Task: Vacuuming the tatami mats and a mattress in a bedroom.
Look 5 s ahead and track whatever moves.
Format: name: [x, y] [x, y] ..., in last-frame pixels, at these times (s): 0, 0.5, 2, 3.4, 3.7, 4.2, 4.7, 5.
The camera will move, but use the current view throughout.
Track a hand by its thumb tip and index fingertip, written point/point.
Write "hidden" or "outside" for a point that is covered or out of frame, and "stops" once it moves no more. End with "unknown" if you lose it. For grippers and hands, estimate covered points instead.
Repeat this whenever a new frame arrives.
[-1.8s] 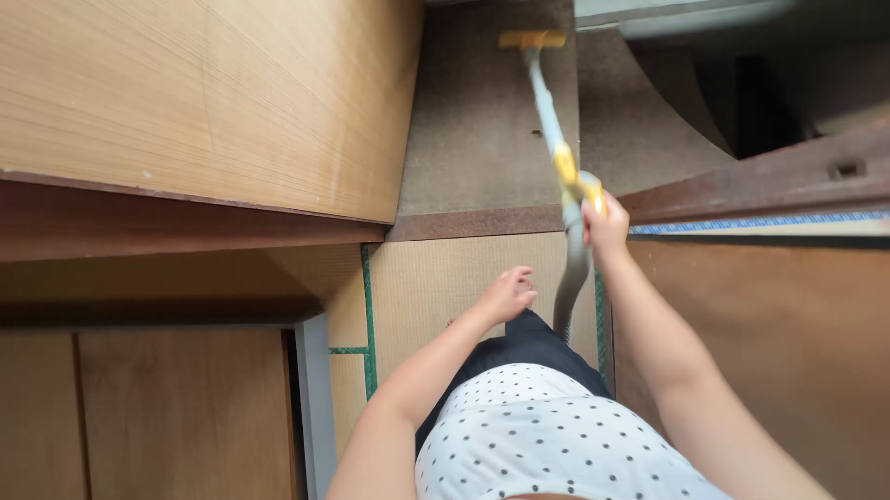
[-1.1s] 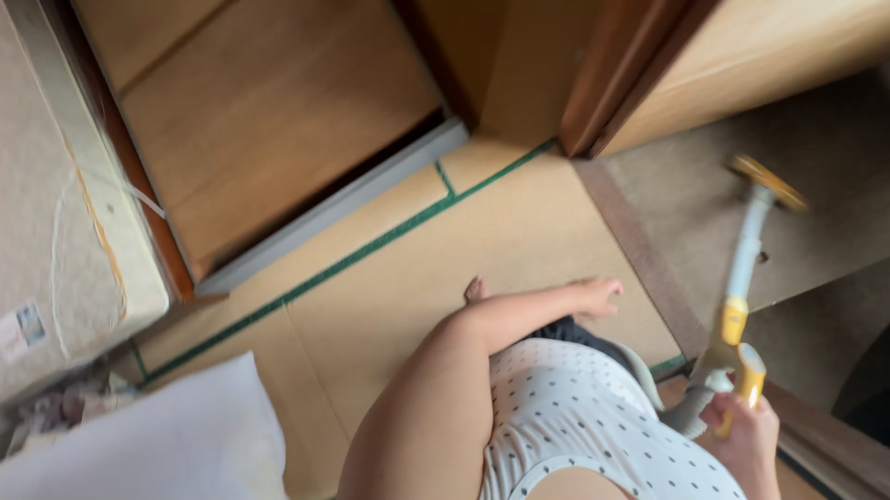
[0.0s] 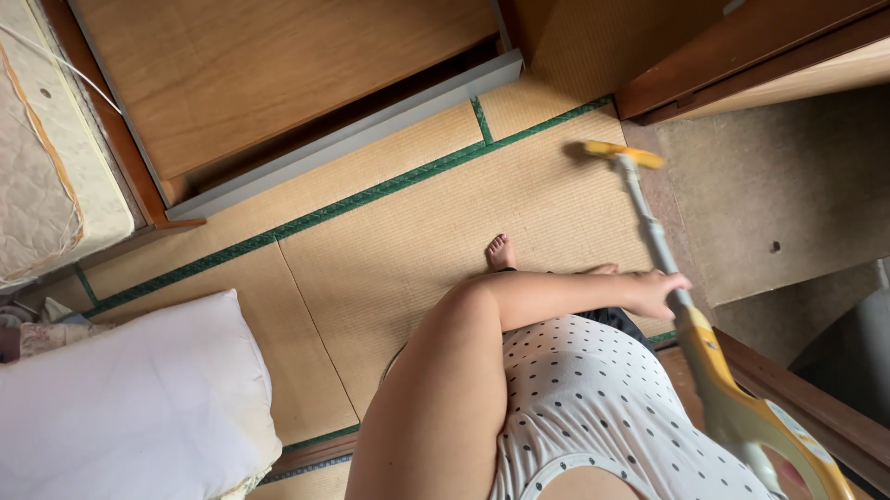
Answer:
yellow and grey vacuum wand with hose: [673, 278] [675, 227] [700, 201] [685, 198] [686, 201] [691, 156] [633, 56] outside
left hand: [669, 315]/[687, 284] [726, 323]/[770, 306] [765, 283]/[772, 278] [718, 268]/[733, 263] [730, 274]/[732, 271] [733, 238]/[740, 235] [694, 140]/[708, 133] [625, 21]/[623, 28]
right hand: [769, 462]/[771, 429] [828, 421]/[819, 404] [808, 349]/[802, 311] [769, 319]/[759, 289] [772, 334]/[761, 298] [778, 297]/[775, 257] [743, 183]/[745, 146] [635, 36]/[632, 6]

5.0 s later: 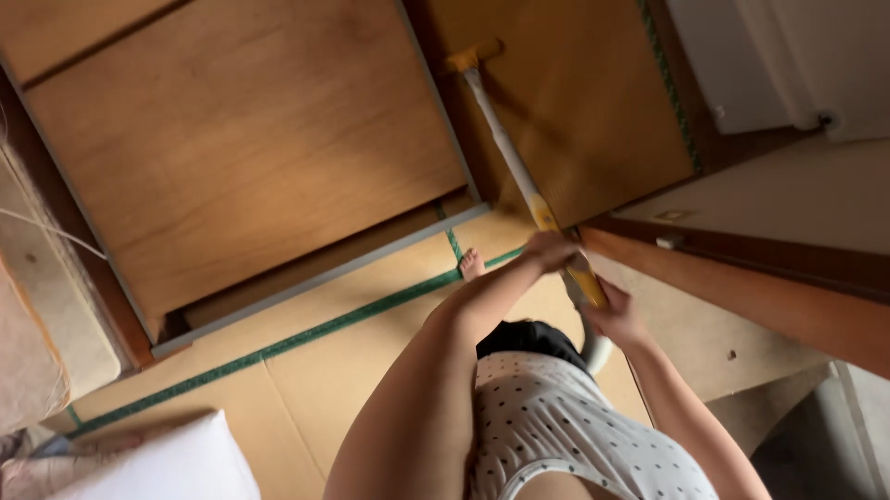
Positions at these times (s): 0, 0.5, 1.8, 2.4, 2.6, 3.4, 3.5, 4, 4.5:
yellow and grey vacuum wand with hose: [531, 194] [512, 222] [610, 242] [520, 225] [524, 187] outside outside outside outside
left hand: [578, 252]/[576, 251] [570, 281]/[573, 276] [438, 303]/[444, 268] [493, 241]/[491, 240] [575, 203]/[562, 199] [578, 54]/[588, 15] [557, 8]/outside outside outside
right hand: [583, 307]/[580, 272] [557, 308]/[558, 303] [559, 309]/[560, 310] [577, 333]/[580, 307] [584, 302]/[588, 273] [608, 33]/outside outside outside outside

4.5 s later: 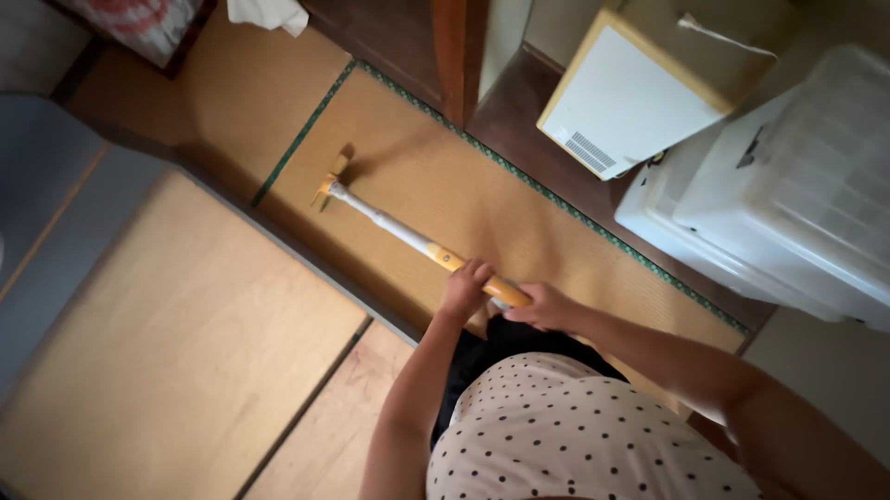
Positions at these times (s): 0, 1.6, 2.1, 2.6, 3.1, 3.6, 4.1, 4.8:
yellow and grey vacuum wand with hose: [428, 249] [357, 182] [572, 356] [542, 310] [287, 195] [413, 249] [590, 435] outside
left hand: [491, 286]/[492, 276] [420, 244]/[427, 235] [651, 470]/[677, 469] [627, 443]/[664, 433] [355, 240]/[369, 230] [496, 297]/[501, 295] outside outside
right hand: [506, 317]/[505, 308] [419, 252]/[430, 242] unknown

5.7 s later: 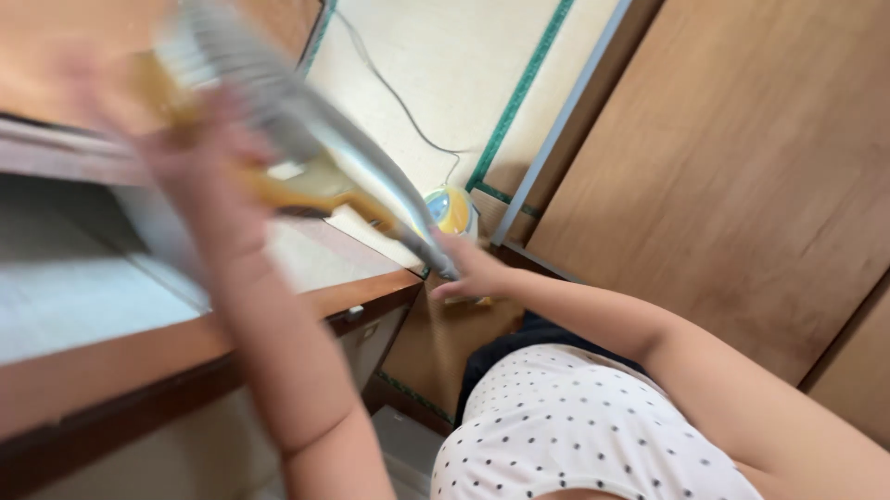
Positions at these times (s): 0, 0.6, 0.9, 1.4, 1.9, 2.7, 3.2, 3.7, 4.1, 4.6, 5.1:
yellow and grey vacuum wand with hose: [362, 201] [494, 120] [592, 111] [505, 124] [473, 150] [515, 216] [508, 185] [589, 141] [641, 158] [654, 161] outside
yellow vacuum canister: [451, 212] [451, 212] [451, 212] [451, 212] [451, 212] [441, 203] [441, 197] [445, 220] stops
left hand: [201, 89]/[125, 79] [154, 150]/[168, 113] [460, 168]/[450, 166] [503, 170]/[505, 154] [406, 205]/[394, 185] [427, 229]/[420, 220] [391, 189]/[382, 171] [465, 253]/[467, 223] [555, 241]/[558, 237] [484, 166]/[487, 156] [491, 62]/[492, 57]
right hand: [435, 293]/[431, 234] [514, 142]/[504, 122] [600, 109]/[605, 92] [491, 191]/[473, 187] [480, 201]/[485, 205] [467, 254]/[479, 261] [449, 239]/[457, 239] [596, 258]/[598, 237] [590, 254]/[642, 217] [605, 244]/[624, 228] [692, 30]/[687, 39]

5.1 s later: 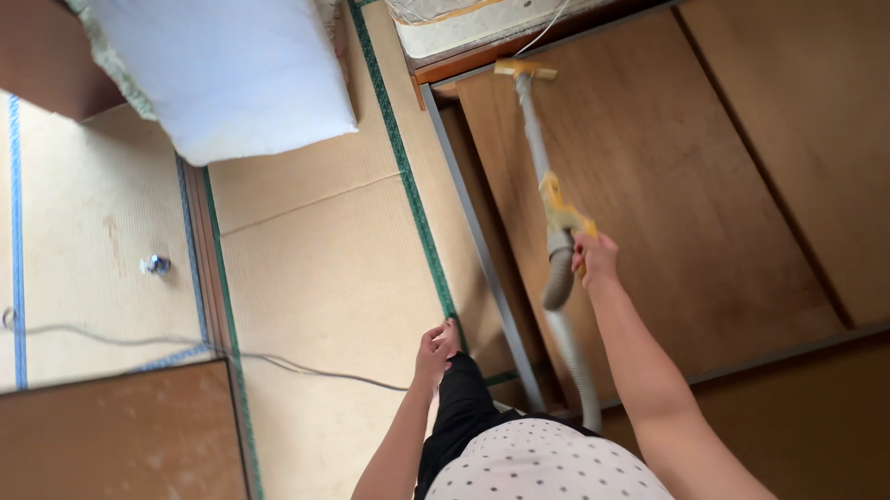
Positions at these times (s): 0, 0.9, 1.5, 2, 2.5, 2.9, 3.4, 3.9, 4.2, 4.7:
yellow and grey vacuum wand with hose: [547, 178] [522, 126] [519, 103] [395, 165] [496, 100] [574, 83] [377, 276] [469, 223] [594, 213] [542, 318]
left hand: [447, 340]/[440, 330] [429, 231]/[431, 221] [432, 179]/[438, 175] [330, 241]/[370, 258] [432, 150]/[444, 141] [394, 96]/[400, 94] [372, 195]/[386, 196] [361, 180]/[373, 183] [374, 162]/[380, 166] [404, 216]/[411, 218]
right hand: [577, 238]/[580, 244] [515, 192]/[517, 191] [501, 171]/[514, 169] [322, 239]/[336, 244] [448, 150]/[454, 153] [526, 133]/[559, 130] [257, 321]/[286, 331] [408, 262]/[406, 266] [547, 246]/[553, 250] [466, 365]/[498, 384]

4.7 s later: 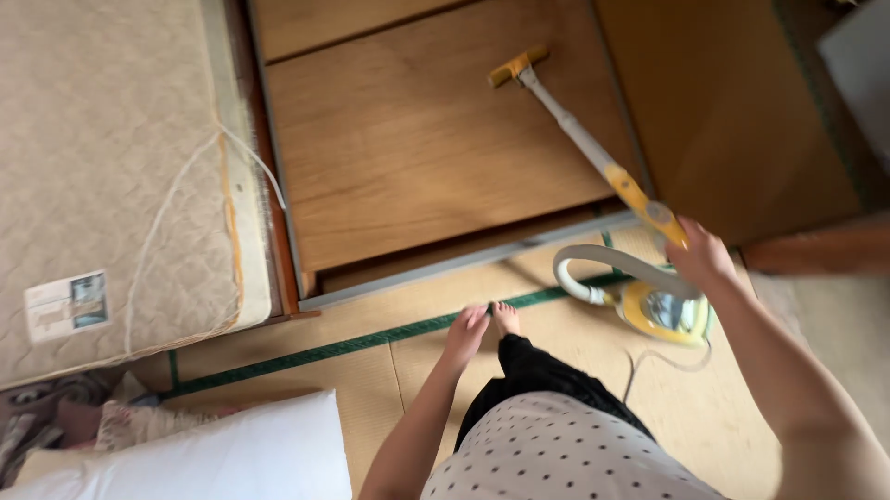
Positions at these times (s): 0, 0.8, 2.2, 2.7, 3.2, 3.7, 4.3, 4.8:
yellow and grey vacuum wand with hose: [612, 172] [633, 186] [529, 352] [323, 381] [191, 348] outside [85, 313] [232, 253]
left hand: [488, 316]/[486, 309] [658, 332]/[637, 301] [606, 353]/[576, 360] [403, 341]/[385, 349] [260, 313]/[260, 316] [68, 344]/[74, 344] [158, 285]/[169, 293] [277, 265]/[285, 267]
right hand: [666, 246]/[682, 215] [669, 255]/[674, 236] [710, 357]/[674, 326] [523, 401]/[474, 353] [299, 360]/[264, 334] [45, 396]/[15, 373] [152, 321]/[145, 295] [302, 356]/[302, 314]

